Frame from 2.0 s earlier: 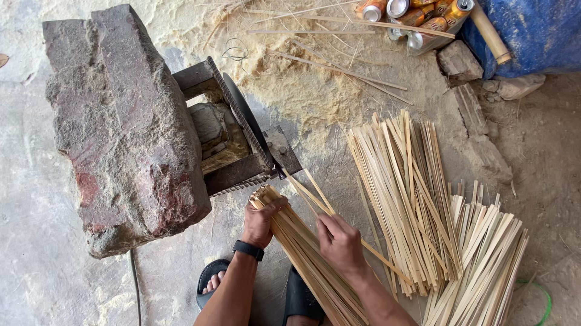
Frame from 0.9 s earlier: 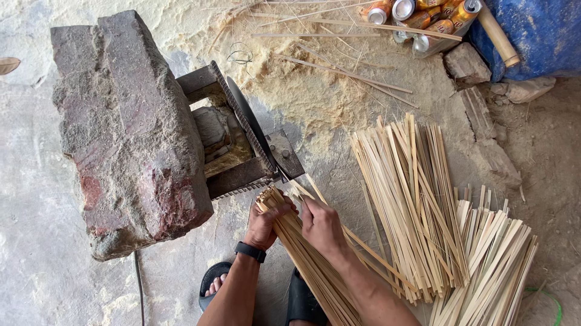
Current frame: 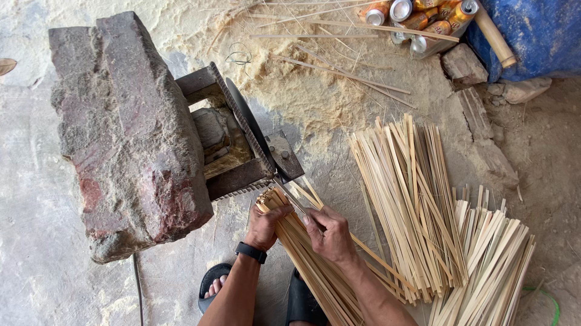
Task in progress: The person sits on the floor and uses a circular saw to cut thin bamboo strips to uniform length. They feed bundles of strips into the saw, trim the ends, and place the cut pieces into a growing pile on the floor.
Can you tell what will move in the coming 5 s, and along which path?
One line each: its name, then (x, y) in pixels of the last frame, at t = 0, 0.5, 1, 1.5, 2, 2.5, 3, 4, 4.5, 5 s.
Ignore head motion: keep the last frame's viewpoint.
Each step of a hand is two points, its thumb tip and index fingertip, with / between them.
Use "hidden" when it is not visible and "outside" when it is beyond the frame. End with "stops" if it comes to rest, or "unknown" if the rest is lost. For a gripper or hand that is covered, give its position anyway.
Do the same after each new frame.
left hand: (283, 213)/(286, 202) (284, 206)/(284, 198) (289, 207)/(286, 200) (283, 212)/(281, 196) (291, 206)/(288, 203) (282, 215)/(283, 198) (266, 224)/(266, 208) (283, 207)/(282, 198) stops
right hand: (309, 220)/(307, 213) (289, 190)/(287, 192) (314, 220)/(310, 217) (297, 200)/(299, 207) (309, 231)/(311, 219) (294, 193)/(293, 194) (327, 220)/(340, 205) (300, 201)/(299, 204) (312, 208)/(317, 202) (305, 206)/(303, 208)

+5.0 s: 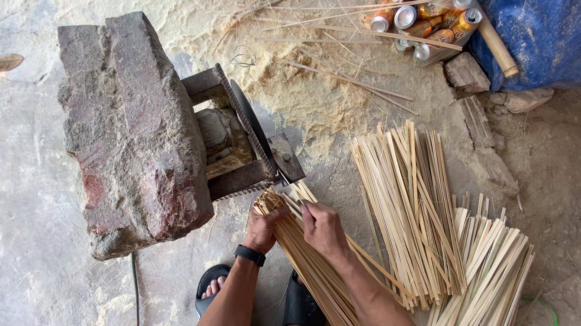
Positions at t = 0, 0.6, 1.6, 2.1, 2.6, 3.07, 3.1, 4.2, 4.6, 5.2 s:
left hand: (285, 210)/(284, 200) (291, 210)/(291, 202) (289, 209)/(289, 198) (295, 207)/(296, 202) (289, 211)/(290, 200) stops
right hand: (305, 210)/(302, 211) (311, 230)/(313, 220) (294, 197)/(294, 193) (312, 227)/(314, 221) (294, 196)/(293, 189) (311, 228)/(310, 224) (312, 227)/(311, 223) (312, 226)/(309, 220) (306, 212)/(304, 209) (316, 225)/(324, 212)

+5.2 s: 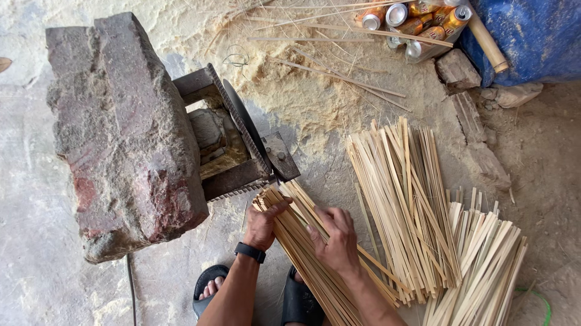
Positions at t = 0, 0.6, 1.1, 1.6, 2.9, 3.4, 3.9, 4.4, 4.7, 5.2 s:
right hand: (311, 223)/(319, 211) (291, 198)/(290, 192) (305, 226)/(305, 218) (290, 197)/(288, 194) (290, 198)/(290, 197) (292, 201)/(292, 196) (307, 221)/(317, 211) (288, 195)/(289, 188) (313, 220)/(314, 210) (309, 220)/(307, 211)

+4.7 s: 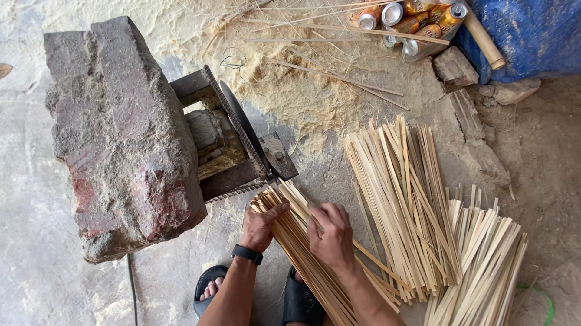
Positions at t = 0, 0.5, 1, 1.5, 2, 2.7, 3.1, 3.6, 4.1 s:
left hand: (283, 208)/(283, 202) (280, 207)/(282, 201) (281, 204)/(283, 198) (284, 205)/(286, 199) (282, 203)/(283, 199) (282, 205)/(284, 198) (284, 202)/(276, 213) (278, 208)/(280, 201) (283, 203)/(280, 200)
right hand: (311, 218)/(312, 208) (307, 218)/(305, 209) (286, 191)/(286, 196) (306, 213)/(303, 210) (293, 200)/(291, 202) (289, 194)/(287, 187) (305, 221)/(302, 209) (284, 192)/(284, 189) (311, 221)/(306, 210)

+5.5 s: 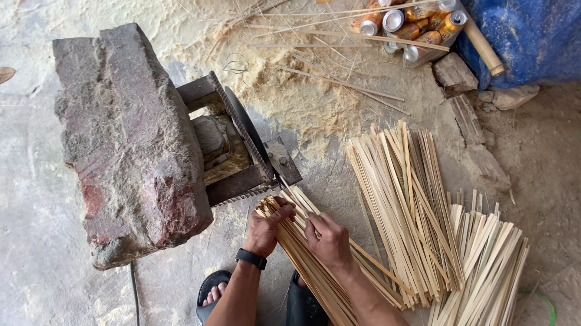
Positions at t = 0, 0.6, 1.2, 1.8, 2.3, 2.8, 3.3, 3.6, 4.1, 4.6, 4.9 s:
right hand: (308, 219)/(306, 213) (313, 228)/(317, 217) (318, 229)/(316, 231) (290, 197)/(288, 202) (312, 222)/(309, 216) (312, 219)/(309, 219) (295, 200)/(293, 206) (297, 208)/(298, 215) (298, 204)/(296, 206) (308, 233)/(311, 222) (311, 218)/(309, 217)

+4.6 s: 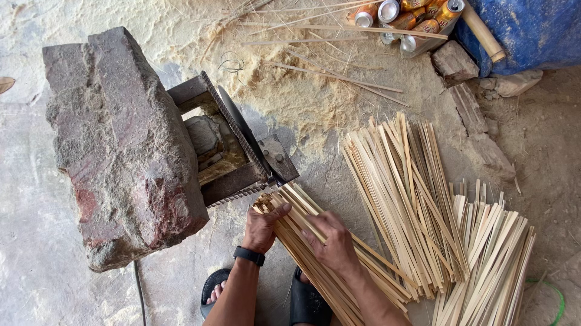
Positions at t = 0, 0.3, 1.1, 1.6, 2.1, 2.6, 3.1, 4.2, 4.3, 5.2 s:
right hand: (306, 230)/(309, 219) (308, 215)/(307, 214) (290, 198)/(291, 200) (309, 213)/(308, 209) (286, 193)/(286, 189) (304, 230)/(304, 225) (295, 200)/(295, 201) (287, 198)/(288, 192) (286, 197)/(287, 190) (316, 225)/(314, 226)

